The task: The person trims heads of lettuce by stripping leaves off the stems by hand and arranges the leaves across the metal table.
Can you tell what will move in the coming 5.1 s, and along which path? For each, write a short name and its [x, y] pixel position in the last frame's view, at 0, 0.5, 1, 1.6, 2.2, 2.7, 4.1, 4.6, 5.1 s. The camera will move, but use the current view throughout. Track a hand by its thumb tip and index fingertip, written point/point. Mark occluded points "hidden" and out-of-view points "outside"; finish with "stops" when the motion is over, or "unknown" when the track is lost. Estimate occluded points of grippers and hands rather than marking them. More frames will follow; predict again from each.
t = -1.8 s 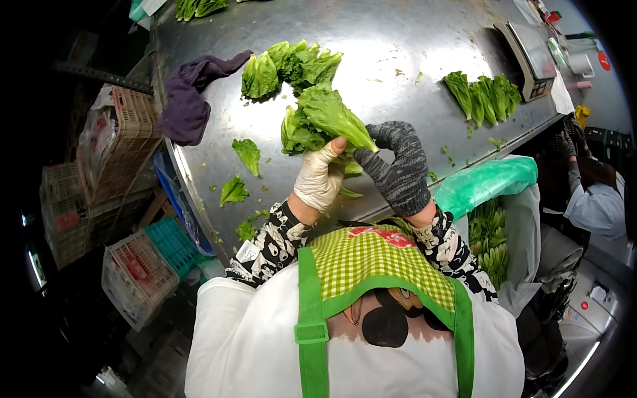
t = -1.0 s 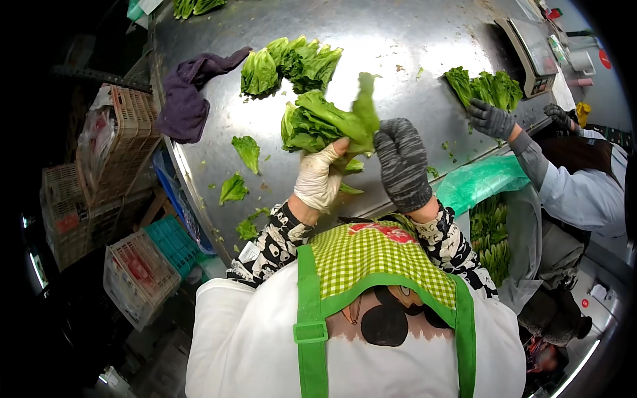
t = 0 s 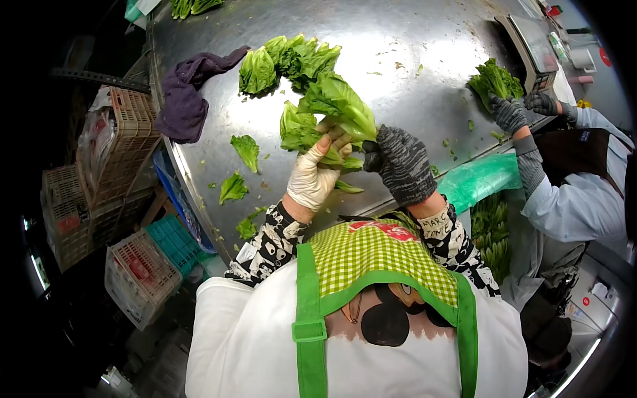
green lettuce head: [340, 104] [329, 120] [322, 128] [339, 106] [326, 118] [414, 77] [473, 82] stops
green lettuce head: [296, 127] [296, 127] [296, 127] [296, 127] [296, 127] [296, 127] [342, 143] [346, 151] [343, 121]
left hand: [323, 139]/[330, 121] [334, 130]/[338, 115] [340, 134]/[339, 124] [321, 126]/[339, 119] [338, 125]/[346, 114] [379, 131]/[366, 110] [359, 163]/[339, 109] [349, 165]/[347, 134] [336, 143]/[348, 142]
right hand: [373, 138]/[367, 141] [381, 139]/[374, 134] [384, 127]/[373, 131] [376, 136]/[371, 131] [366, 150]/[378, 117] [404, 106]/[417, 78] [362, 139]/[364, 131] [378, 134]/[370, 143] [374, 145]/[378, 121]

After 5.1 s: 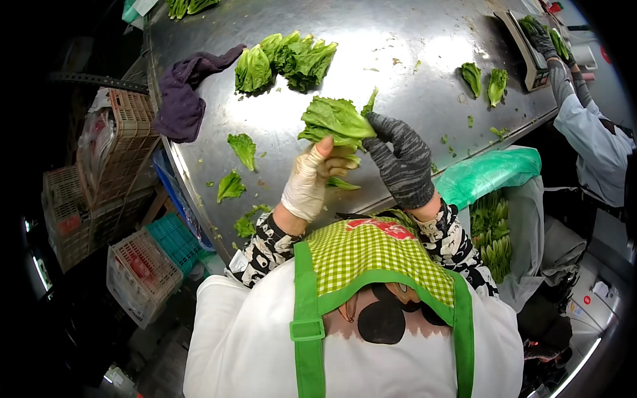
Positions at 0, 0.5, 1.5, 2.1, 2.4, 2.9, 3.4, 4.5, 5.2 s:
green lettuce head: [336, 118] [333, 127] [349, 165] [450, 69] [457, 78] stops
green lettuce head: [254, 69] [254, 69] [254, 69] [254, 69] [257, 60] [325, 122] [334, 148] [343, 177] [332, 126]
broad lettuce leaf: hidden hidden hidden hidden hidden hidden hidden [369, 78] [350, 93]
left hand: [329, 141]/[342, 140] [352, 141]/[352, 128] [349, 146]/[343, 113] [263, 68]/[250, 61] [263, 64]/[248, 57] [318, 127]/[321, 101] [353, 163]/[345, 137] [347, 178]/[348, 150] [307, 151]/[335, 143]
right hand: [367, 142]/[372, 118] [372, 140]/[373, 127] [382, 117]/[366, 119] [456, 88]/[457, 80] [467, 93]/[470, 90] [359, 130]/[359, 97] [361, 136]/[357, 125] [401, 111]/[391, 111] [366, 145]/[355, 137]

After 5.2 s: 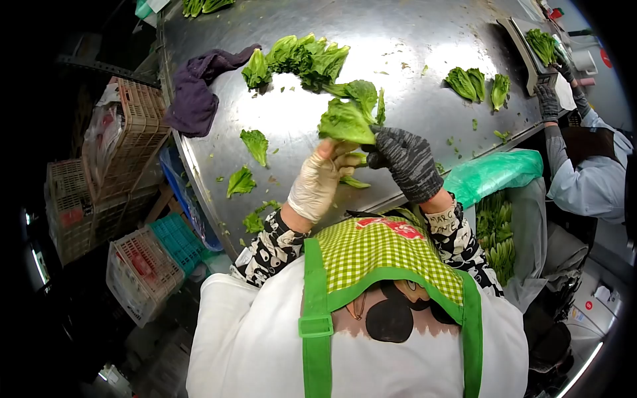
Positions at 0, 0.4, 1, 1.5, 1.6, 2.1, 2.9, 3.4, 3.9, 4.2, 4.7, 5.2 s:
green lettuce head: [256, 70] [256, 70] [252, 63] [328, 139] [331, 146] [330, 129] [339, 127] [339, 117] [343, 119] [341, 118] [341, 112] [342, 108]
left hand: [325, 141]/[350, 137] [328, 128]/[349, 122] [266, 69]/[252, 65] [315, 154]/[322, 137] [321, 155]/[330, 140] [336, 146]/[332, 133] [352, 139]/[346, 125] [340, 130]/[338, 121] [340, 125]/[346, 115] [351, 127]/[350, 118] [355, 131]/[350, 121] [344, 125]/[352, 114]
right hand: [379, 139]/[368, 132] [377, 144]/[364, 137] [368, 157]/[361, 148] [373, 136]/[365, 124] [359, 150]/[356, 133] [367, 143]/[367, 133] [373, 131]/[376, 122] [369, 148]/[368, 125] [367, 163]/[363, 148] [372, 144]/[377, 131] [383, 126]/[381, 126] [368, 142]/[363, 128]

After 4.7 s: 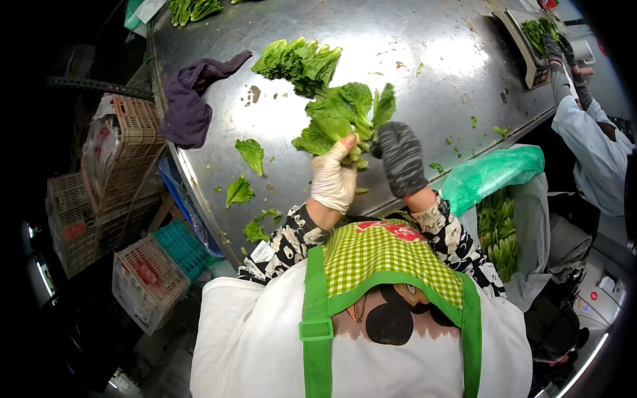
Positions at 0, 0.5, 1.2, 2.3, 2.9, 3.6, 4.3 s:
green lettuce head: [333, 119] [334, 116] [337, 114] [449, 50] [454, 61] [454, 61] hidden
green lettuce head: hidden hidden [321, 67] [321, 67] [321, 67] [328, 85] [334, 121]
pile of loose lettuce leaves: [341, 125] [341, 125] [341, 125] [341, 125] [322, 154] [237, 174] [250, 193]
left hand: [349, 138]/[344, 127] [337, 133]/[346, 120] [343, 130]/[345, 119] [397, 132]/[396, 93] [361, 191]/[370, 155] [286, 173]/[261, 130] [361, 154]/[361, 125]
right hand: [377, 131]/[376, 130] [362, 150]/[357, 134] [369, 147]/[366, 130] [450, 64]/[447, 64] [411, 63]/[413, 48] [360, 104]/[362, 93] [389, 149]/[383, 142]

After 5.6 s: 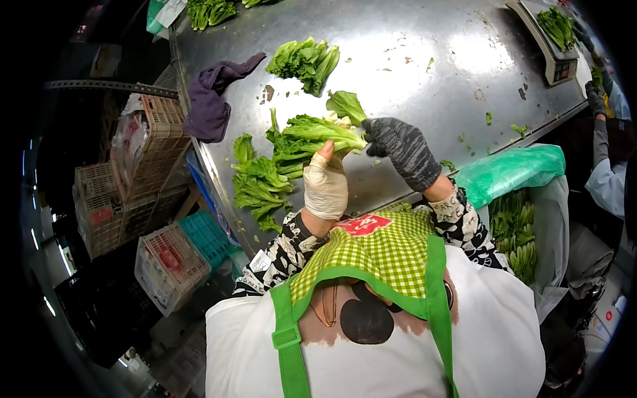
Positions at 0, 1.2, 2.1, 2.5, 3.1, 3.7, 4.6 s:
green lettuce head: [318, 136] [326, 134] [325, 125] [333, 116] [333, 121] [316, 126] [446, 45]
broad lettuce leaf: [345, 104] [345, 104] [345, 104] [345, 104] [345, 104] [345, 104] [328, 110]
left hand: [328, 144]/[336, 126] [342, 137]/[346, 129] [343, 144]/[347, 135] [332, 128]/[345, 119] [360, 137]/[356, 130] [346, 133]/[345, 126] [369, 144]/[361, 139]
right hand: [374, 135]/[366, 126] [376, 135]/[370, 123] [372, 142]/[367, 132] [375, 144]/[368, 127] [373, 138]/[369, 128] [386, 136]/[389, 115] [419, 63]/[419, 46]

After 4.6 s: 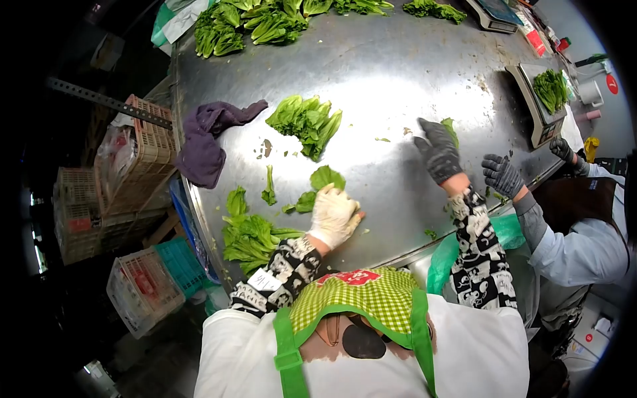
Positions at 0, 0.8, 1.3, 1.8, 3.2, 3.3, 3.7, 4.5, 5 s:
green lettuce head: [323, 134] [338, 166] [341, 181] [340, 201] [298, 194] [296, 192] [309, 185] [342, 207] [324, 192]
green lettuce head: hidden [312, 122] [312, 122] [312, 122] [312, 122] [313, 121] [335, 134] [317, 173] [348, 161]
broad lettuce leaf: [326, 180] [287, 216] stops
narrow lettuce leaf: hidden hidden hidden [368, 151] [334, 173] [334, 173] hidden hidden hidden
left hand: [361, 216]/[354, 210] [342, 194]/[346, 196] [348, 188]/[357, 185] [357, 195]/[361, 192] [333, 190]/[335, 182] [329, 187]/[332, 184] [331, 177]/[337, 174] [335, 180]/[337, 178] [334, 184]/[344, 183]
right hand: [417, 139]/[420, 121] [374, 165]/[368, 181] [375, 202]/[372, 199] [380, 185]/[379, 182] [335, 108]/[329, 92] [329, 113]/[323, 102] [357, 155]/[358, 153] [368, 194]/[371, 179] [366, 198]/[364, 183]

